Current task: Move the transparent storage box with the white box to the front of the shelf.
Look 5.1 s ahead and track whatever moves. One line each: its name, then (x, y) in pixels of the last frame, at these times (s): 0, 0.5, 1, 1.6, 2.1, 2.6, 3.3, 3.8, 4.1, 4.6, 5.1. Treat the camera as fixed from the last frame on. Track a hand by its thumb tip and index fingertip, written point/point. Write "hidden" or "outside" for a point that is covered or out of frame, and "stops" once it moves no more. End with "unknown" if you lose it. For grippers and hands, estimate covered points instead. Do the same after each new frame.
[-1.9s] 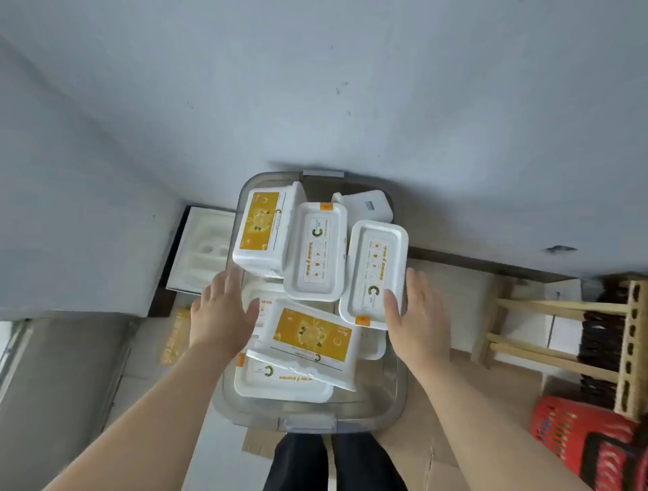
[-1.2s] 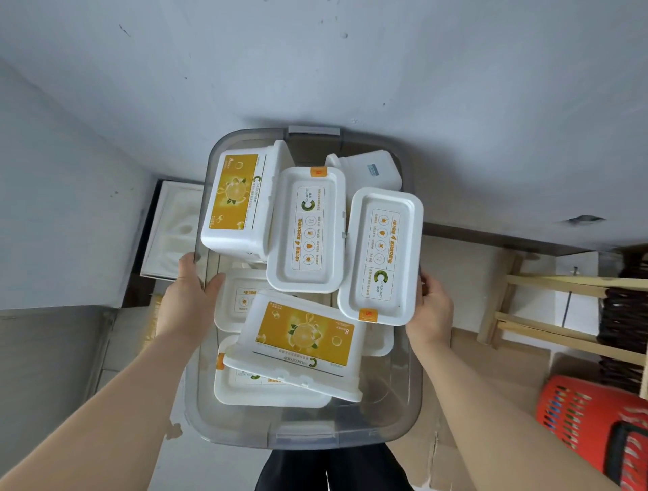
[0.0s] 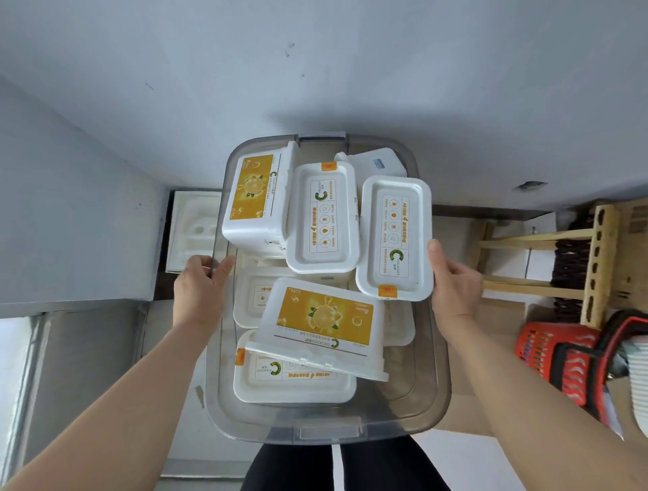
transparent storage box: (326, 292) (380, 352) (468, 446) outside outside outside outside outside outside outside outside
left hand: (229, 254)/(219, 265) (252, 269)/(237, 230) (360, 288)/(356, 241) (624, 441)/(634, 381) outside outside outside outside outside outside outside
right hand: (429, 243)/(426, 280) (541, 307)/(507, 337) outside outside outside outside unknown

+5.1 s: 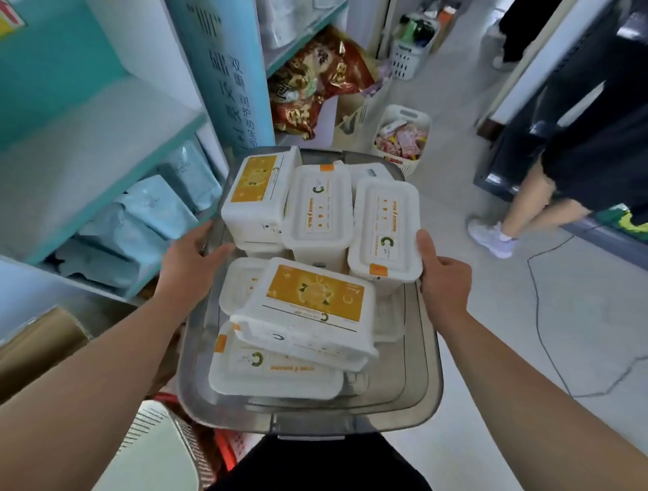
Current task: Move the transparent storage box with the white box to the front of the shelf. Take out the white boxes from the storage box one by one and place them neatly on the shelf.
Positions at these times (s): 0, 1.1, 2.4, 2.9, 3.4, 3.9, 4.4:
transparent storage box: (312, 292) (273, 193) (271, 205) (274, 197) stops
white box with yellow label: (309, 309) (309, 309) (309, 309) (309, 309) (309, 309) (245, 222) (248, 223)
left hand: (234, 241)/(210, 221) (234, 160)/(224, 144) (226, 179)/(223, 167) (228, 174)/(221, 174) (228, 239)/(227, 252) (238, 247)/(235, 261) (252, 248)/(266, 248)
right hand: (418, 232)/(438, 279) (352, 178)/(360, 209) (329, 208)/(328, 226) (306, 173)/(319, 162) (269, 193)/(268, 186) (225, 200)/(221, 194) (204, 207)/(202, 205)

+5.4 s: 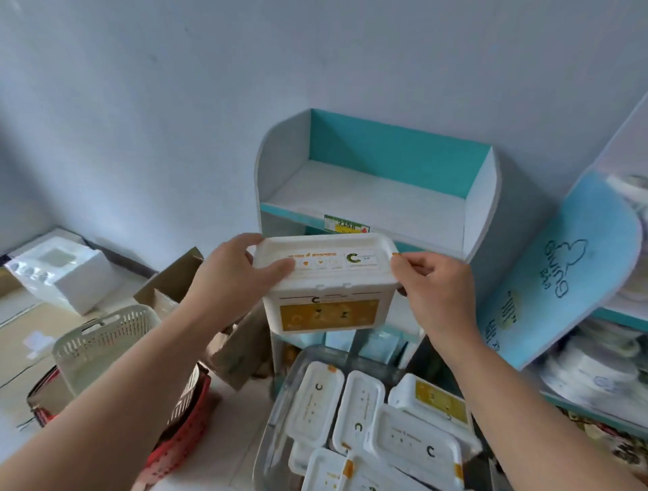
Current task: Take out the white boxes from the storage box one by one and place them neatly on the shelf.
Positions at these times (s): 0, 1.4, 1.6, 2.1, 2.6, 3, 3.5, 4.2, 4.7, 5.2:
white box with yellow label: (326, 281) (345, 155) (346, 154) (338, 148) stops
white box with yellow label: (417, 445) (417, 445) (417, 445) (417, 445) (417, 445) (417, 445) (415, 440) (402, 427) (406, 325) (412, 172)
left hand: (293, 257)/(269, 232) (328, 130)/(319, 128) (326, 129)/(319, 129) (327, 123)/(321, 127) (351, 247)/(341, 244) (373, 394)/(364, 383) (380, 427)/(369, 427) (361, 408)/(357, 410) (355, 292)/(350, 312) (358, 135)/(343, 160)
right hand: (394, 256)/(389, 255) (384, 145)/(379, 153) (383, 145)/(378, 151) (378, 136)/(386, 143) (396, 246)/(404, 240) (437, 420)/(445, 412) (446, 465)/(455, 470) (433, 448)/(445, 444) (458, 332)/(461, 339) (464, 162)/(476, 186)

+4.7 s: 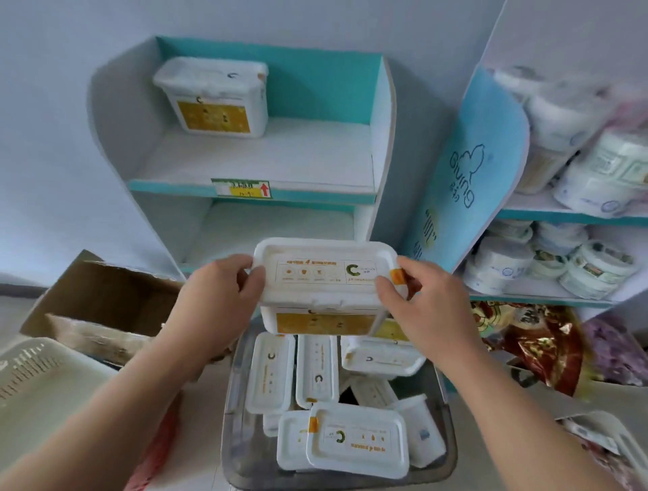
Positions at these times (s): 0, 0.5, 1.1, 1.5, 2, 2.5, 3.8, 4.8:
white box with yellow label: (326, 285) (286, 100) (311, 87) (308, 87) (316, 95) stops
white box with yellow label: (357, 439) hidden hidden hidden hidden hidden (355, 434) (325, 317)
left hand: (262, 265)/(262, 290) (204, 62)/(197, 102) (276, 62)/(260, 76) (281, 63)/(261, 72) (286, 71)/(270, 85) (288, 65)/(280, 65) (326, 440)/(310, 394) (285, 324)/(277, 300)
right hand: (378, 277)/(384, 281) (343, 77)/(363, 106) (330, 83)/(356, 74) (330, 90)/(351, 78) (332, 101)/(354, 80) (316, 81)/(339, 78) (379, 452)/(392, 429) (356, 325)/(377, 295)

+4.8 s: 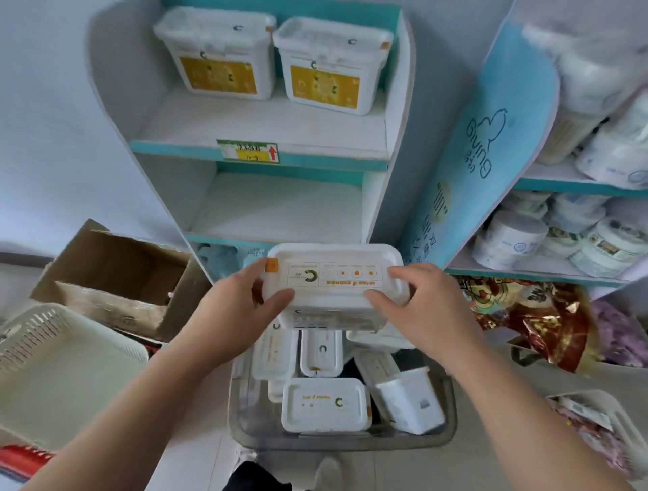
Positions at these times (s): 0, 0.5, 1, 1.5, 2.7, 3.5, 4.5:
white box with yellow label: (334, 283) (218, 46) (195, 67) (184, 64) stops
white box with yellow label: (377, 337) (377, 337) (377, 337) (377, 337) (384, 316) (385, 327) (337, 97)
left hand: (294, 288)/(286, 265) (145, 10)/(155, 46) (153, 44)/(155, 59) (188, 46)/(186, 55) (357, 329)/(345, 316) (351, 307)/(346, 315) (279, 83)/(261, 51)
right hand: (366, 290)/(387, 263) (253, 29)/(300, 12) (217, 70)/(257, 58) (244, 77)/(270, 66) (418, 341)/(427, 326) (415, 331)/(426, 311) (357, 87)/(386, 45)

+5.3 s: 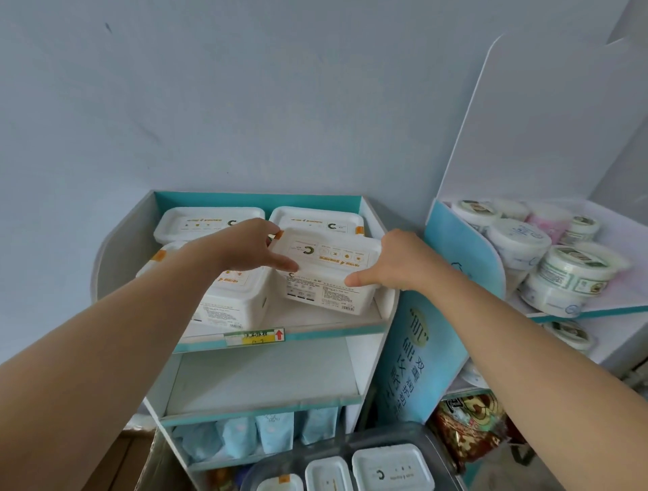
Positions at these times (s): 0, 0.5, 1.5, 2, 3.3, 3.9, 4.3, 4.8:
white box with yellow label: (326, 267) (326, 275) (326, 280) stops
white box with yellow label: outside outside outside outside outside (226, 244) (194, 188) (184, 188)
left hand: (299, 270)/(288, 244) (302, 273)/(293, 246) outside outside outside/(283, 433) (202, 215)/(172, 222) (186, 186)/(162, 187) (177, 182)/(165, 178)
right hand: (344, 284)/(373, 267) (344, 286)/(375, 271) outside/(398, 475) outside (389, 488)/(387, 442) (288, 203)/(310, 216) (241, 173)/(262, 172) (229, 172)/(252, 188)

